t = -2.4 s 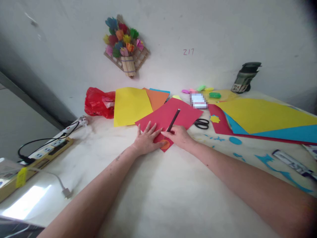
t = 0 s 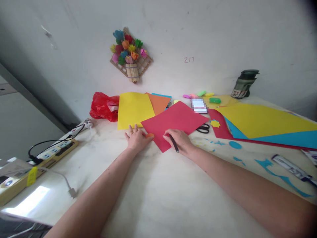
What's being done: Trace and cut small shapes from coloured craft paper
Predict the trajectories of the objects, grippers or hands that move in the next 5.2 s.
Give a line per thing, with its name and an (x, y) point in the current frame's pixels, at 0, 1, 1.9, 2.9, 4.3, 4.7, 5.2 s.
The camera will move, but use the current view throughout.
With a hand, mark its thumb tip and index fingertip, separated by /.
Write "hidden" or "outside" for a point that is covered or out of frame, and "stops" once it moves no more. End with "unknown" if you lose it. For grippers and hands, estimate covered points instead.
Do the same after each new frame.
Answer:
black pencil: (174, 143) (178, 145) (181, 140) (178, 142) (184, 126) (180, 126) (177, 124)
small orange paper circle: (150, 136) (155, 138) (164, 144) stops
left hand: (154, 137)/(146, 138) (158, 136)/(154, 138) (164, 142)/(160, 143) (164, 143)/(160, 142) (162, 145)/(162, 141) stops
right hand: (165, 136)/(165, 136) (168, 135)/(167, 135) (170, 134)/(167, 133) (167, 142)/(165, 134) (168, 132)/(168, 135) (167, 134)/(168, 136) (165, 134)/(166, 137)

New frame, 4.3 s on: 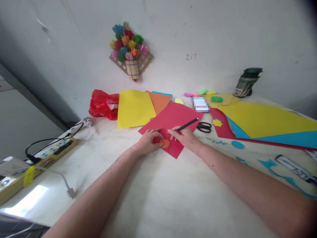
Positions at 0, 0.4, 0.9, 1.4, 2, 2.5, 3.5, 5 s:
black pencil: (186, 126) (182, 125) (179, 123) stops

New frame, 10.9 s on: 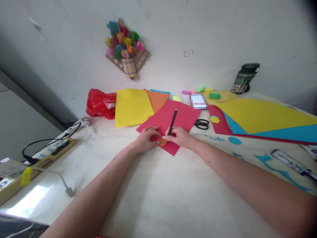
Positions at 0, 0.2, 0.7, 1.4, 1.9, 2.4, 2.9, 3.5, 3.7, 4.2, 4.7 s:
black pencil: (172, 122) (174, 122) (172, 126) (171, 127) (171, 127) (171, 127) (172, 125) (172, 125) (174, 122) (169, 126) (167, 128)
left hand: (160, 142)/(161, 138) (161, 142)/(161, 137) (161, 143)/(161, 138) (160, 143)/(161, 138) (160, 144)/(160, 138) (160, 143)/(161, 138) (161, 143)/(161, 138) (161, 143)/(161, 138) (161, 142)/(161, 137) (153, 142)/(161, 138) (153, 144)/(161, 139)
right hand: (164, 137)/(167, 139) (164, 136)/(167, 138) (161, 141)/(162, 141) (160, 142)/(160, 142) (160, 141)/(161, 142) (161, 141)/(162, 141) (161, 140)/(163, 141) (162, 138)/(164, 141) (161, 135)/(162, 138) (157, 139)/(158, 138) (156, 139)/(157, 139)

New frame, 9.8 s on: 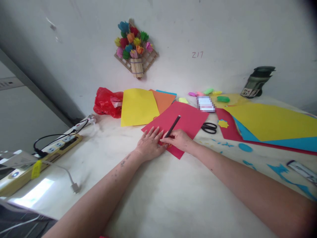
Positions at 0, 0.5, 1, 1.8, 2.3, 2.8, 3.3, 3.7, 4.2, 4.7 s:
black pencil: (173, 127) (172, 127) (173, 127) (174, 125) (174, 124) (175, 124) (175, 123) (176, 123) (178, 123) (179, 122)
right hand: (162, 140)/(162, 139) (162, 140)/(161, 138) (162, 139)/(162, 139) (162, 138)/(163, 137) (162, 137)/(164, 136) (163, 135)/(164, 134) (163, 135)/(165, 133) (164, 134)/(166, 133) (165, 133)/(167, 133) (167, 132)/(169, 133)

